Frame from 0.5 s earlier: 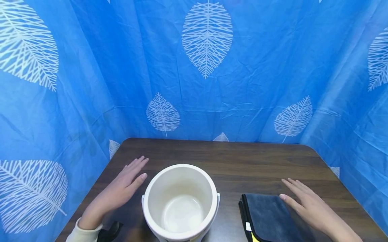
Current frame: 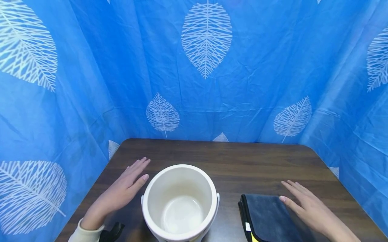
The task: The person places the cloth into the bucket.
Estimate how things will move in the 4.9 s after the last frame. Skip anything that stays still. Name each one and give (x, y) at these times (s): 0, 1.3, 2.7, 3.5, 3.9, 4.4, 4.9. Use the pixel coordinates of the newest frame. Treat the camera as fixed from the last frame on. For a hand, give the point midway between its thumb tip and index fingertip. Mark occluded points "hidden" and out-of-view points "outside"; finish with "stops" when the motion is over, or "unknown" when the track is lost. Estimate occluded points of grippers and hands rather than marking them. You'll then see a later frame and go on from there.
right hand: (283, 191) (280, 198) (287, 219) (283, 216) (283, 217) (281, 220) (279, 219)

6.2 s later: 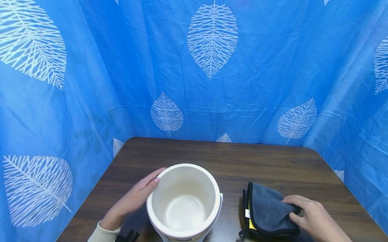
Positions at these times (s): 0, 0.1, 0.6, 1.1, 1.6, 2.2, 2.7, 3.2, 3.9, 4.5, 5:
folded gray and yellow cloth: (271, 211) (271, 210) (270, 203) (268, 199) (266, 195) (264, 191) (262, 188) (259, 186) (249, 181) (234, 180) (220, 183)
right hand: (288, 209) (288, 208) (287, 203) (286, 198) (285, 193) (284, 189) (283, 186) (279, 183) (271, 178) (257, 175) (243, 175)

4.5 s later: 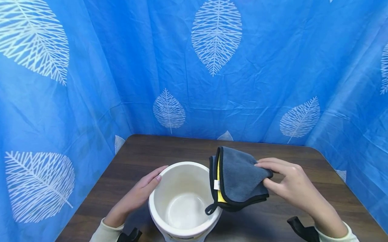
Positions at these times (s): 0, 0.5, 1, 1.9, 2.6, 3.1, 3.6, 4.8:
folded gray and yellow cloth: (239, 177) (225, 181) (217, 183) (203, 187) (198, 190) (194, 193) (191, 197) (193, 203)
right hand: (262, 172) (248, 172) (240, 172) (221, 172) (212, 174) (204, 177) (198, 183) (194, 195)

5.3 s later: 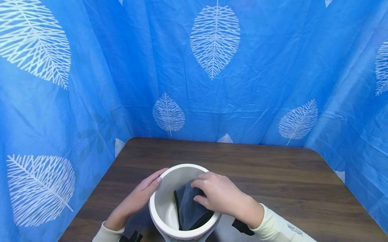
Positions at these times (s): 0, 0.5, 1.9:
right hand: (194, 194) (196, 191) (220, 179)

